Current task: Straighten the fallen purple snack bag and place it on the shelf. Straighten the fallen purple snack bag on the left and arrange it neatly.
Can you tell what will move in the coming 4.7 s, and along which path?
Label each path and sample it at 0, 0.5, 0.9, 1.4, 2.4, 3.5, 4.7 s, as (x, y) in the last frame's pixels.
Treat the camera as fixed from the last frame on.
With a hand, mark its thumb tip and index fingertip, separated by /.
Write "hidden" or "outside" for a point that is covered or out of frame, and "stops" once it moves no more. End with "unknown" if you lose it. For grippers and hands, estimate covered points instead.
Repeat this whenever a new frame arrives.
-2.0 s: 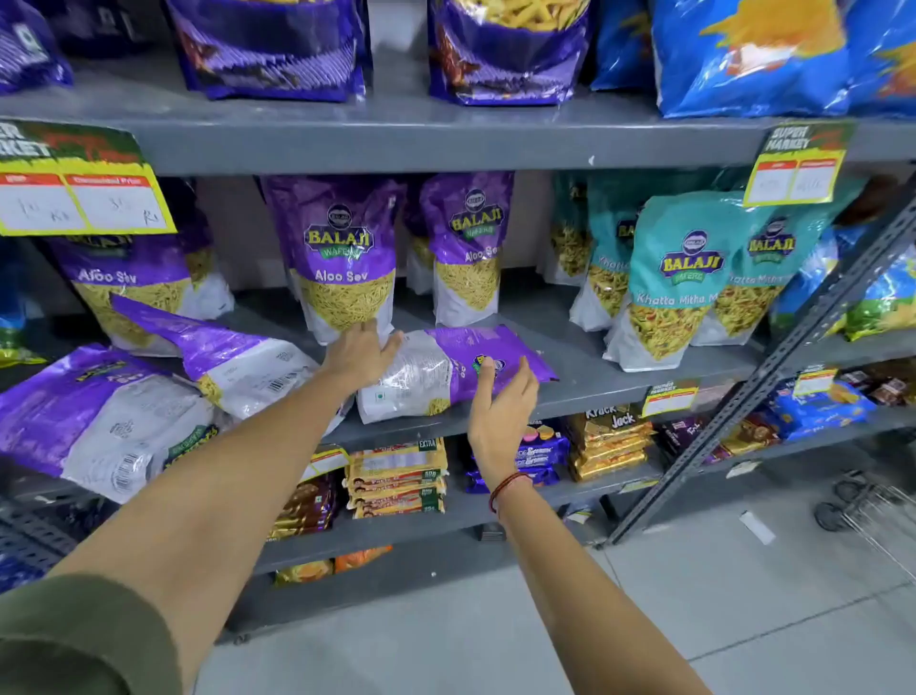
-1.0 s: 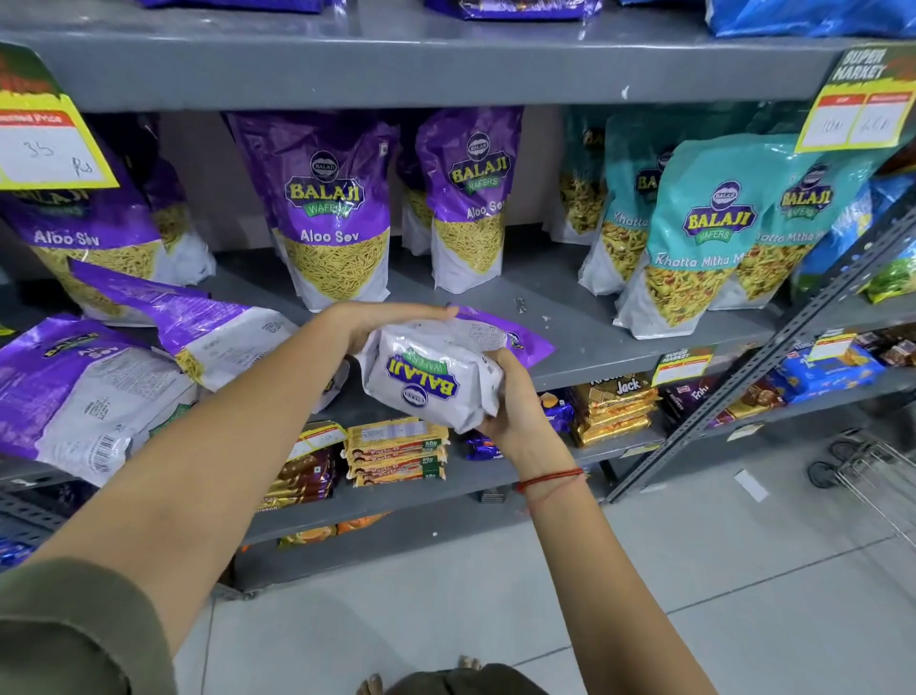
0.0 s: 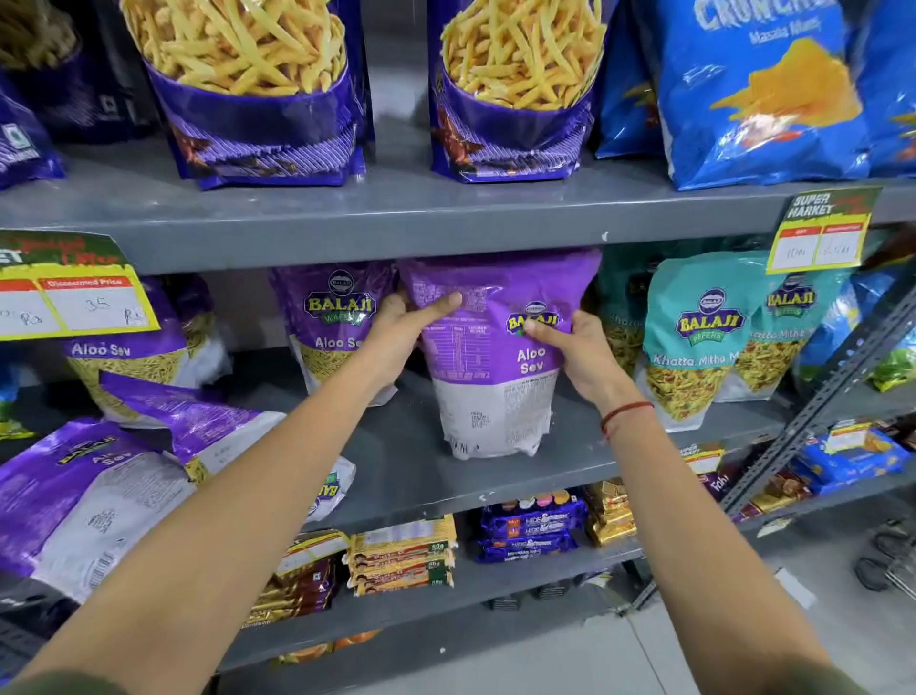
purple Balaji Aloo Sev bag: (495, 351) (495, 349) (511, 352) (476, 348) (507, 353) stops
purple Balaji Aloo Sev bag: (222, 438) (222, 438) (222, 438) (222, 438) (222, 438) (240, 459) (278, 415)
left hand: (465, 301)/(455, 296) (412, 273)/(409, 270) (543, 457)/(484, 414) (472, 433)/(435, 372) (494, 431)/(455, 400) (269, 450)/(301, 450) (247, 382)/(239, 368)
right hand: (520, 328)/(525, 313) (541, 319)/(545, 299) (524, 357)/(536, 378) (507, 388)/(541, 368) (517, 411)/(529, 388) (296, 424)/(293, 431) (294, 411)/(294, 387)

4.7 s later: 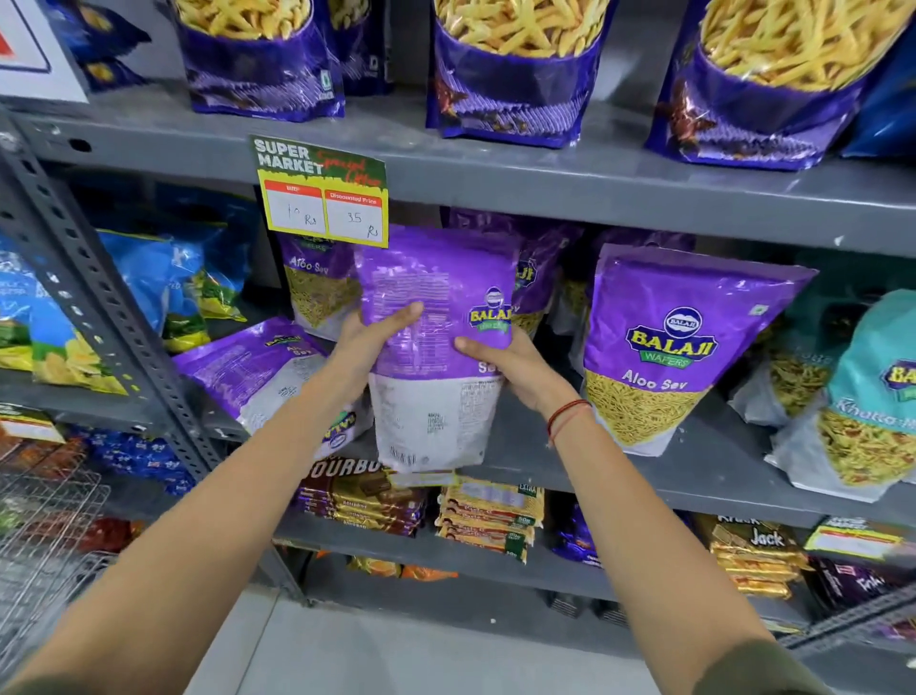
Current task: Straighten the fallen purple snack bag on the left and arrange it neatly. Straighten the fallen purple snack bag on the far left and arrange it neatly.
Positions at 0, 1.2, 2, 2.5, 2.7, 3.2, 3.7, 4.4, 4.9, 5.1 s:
purple Balaji Aloo Sev bag: (437, 348) (472, 319) (480, 319) (484, 323) stops
purple Balaji Aloo Sev bag: (265, 375) (265, 375) (265, 375) (265, 375) (265, 375) (265, 375) (281, 388) (282, 416) (286, 367) (280, 312)
left hand: (422, 312)/(417, 299) (494, 410)/(449, 373) (447, 399)/(432, 364) (447, 403)/(435, 366) (444, 412)/(430, 368) (441, 424)/(424, 384) (290, 388)/(233, 408) (250, 407)/(279, 437) (247, 343)/(253, 340) (237, 278)/(237, 273)
right hand: (451, 348)/(453, 328) (469, 342)/(480, 344) (476, 390)/(503, 357) (476, 393)/(508, 366) (478, 407)/(508, 372) (480, 424)/(508, 399) (357, 379)/(377, 386) (281, 397)/(278, 410) (303, 392)/(291, 374) (295, 353)/(293, 324)

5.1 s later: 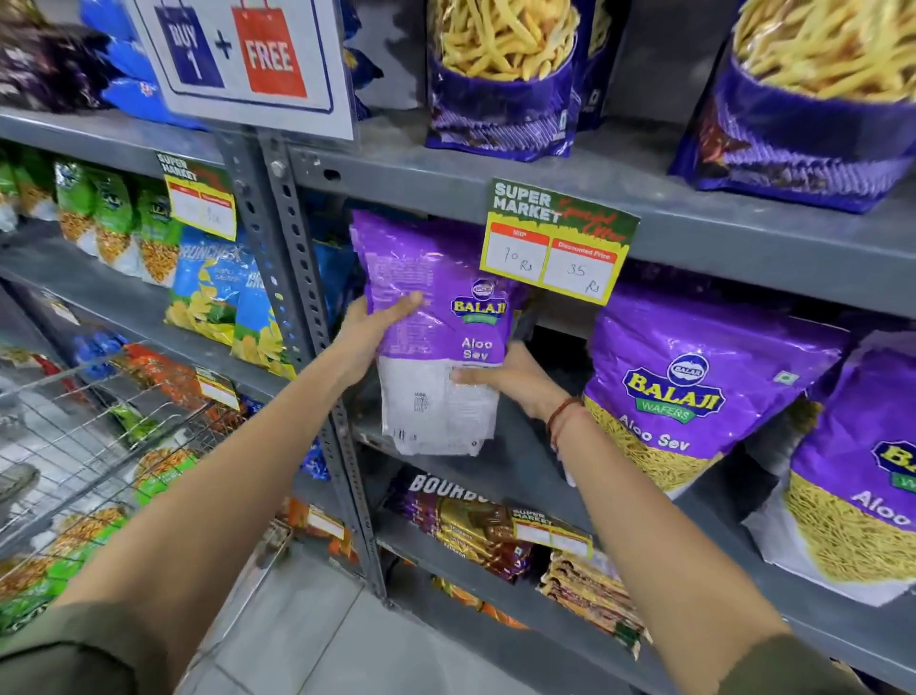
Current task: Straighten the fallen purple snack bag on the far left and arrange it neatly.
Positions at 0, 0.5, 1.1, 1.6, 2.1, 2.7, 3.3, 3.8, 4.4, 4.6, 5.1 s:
purple Balaji Aloo Sev bag: (678, 390) (678, 390) (678, 390) (678, 390) (678, 390) (678, 390) (678, 390) (678, 390) (678, 390) (664, 402) (641, 395)
purple Balaji Aloo Sev bag: (437, 332) (444, 330) (451, 329) (454, 315) (453, 318) (440, 330) stops
left hand: (418, 302)/(418, 297) (411, 258)/(410, 260) (466, 431)/(437, 393) (418, 387)/(413, 356) (440, 393)/(422, 364) (380, 307)/(398, 302) (382, 299)/(400, 298) (431, 398)/(411, 374) (584, 472)/(551, 407) (610, 474)/(584, 414) (594, 462)/(550, 413)
right hand: (454, 383)/(455, 351) (467, 355)/(478, 332) (424, 383)/(455, 386) (466, 400)/(513, 366) (448, 405)/(478, 383) (472, 354)/(484, 331) (496, 324)/(497, 310) (447, 416)/(463, 406) (636, 475)/(701, 473) (629, 472)/(679, 448) (654, 473)/(699, 455)

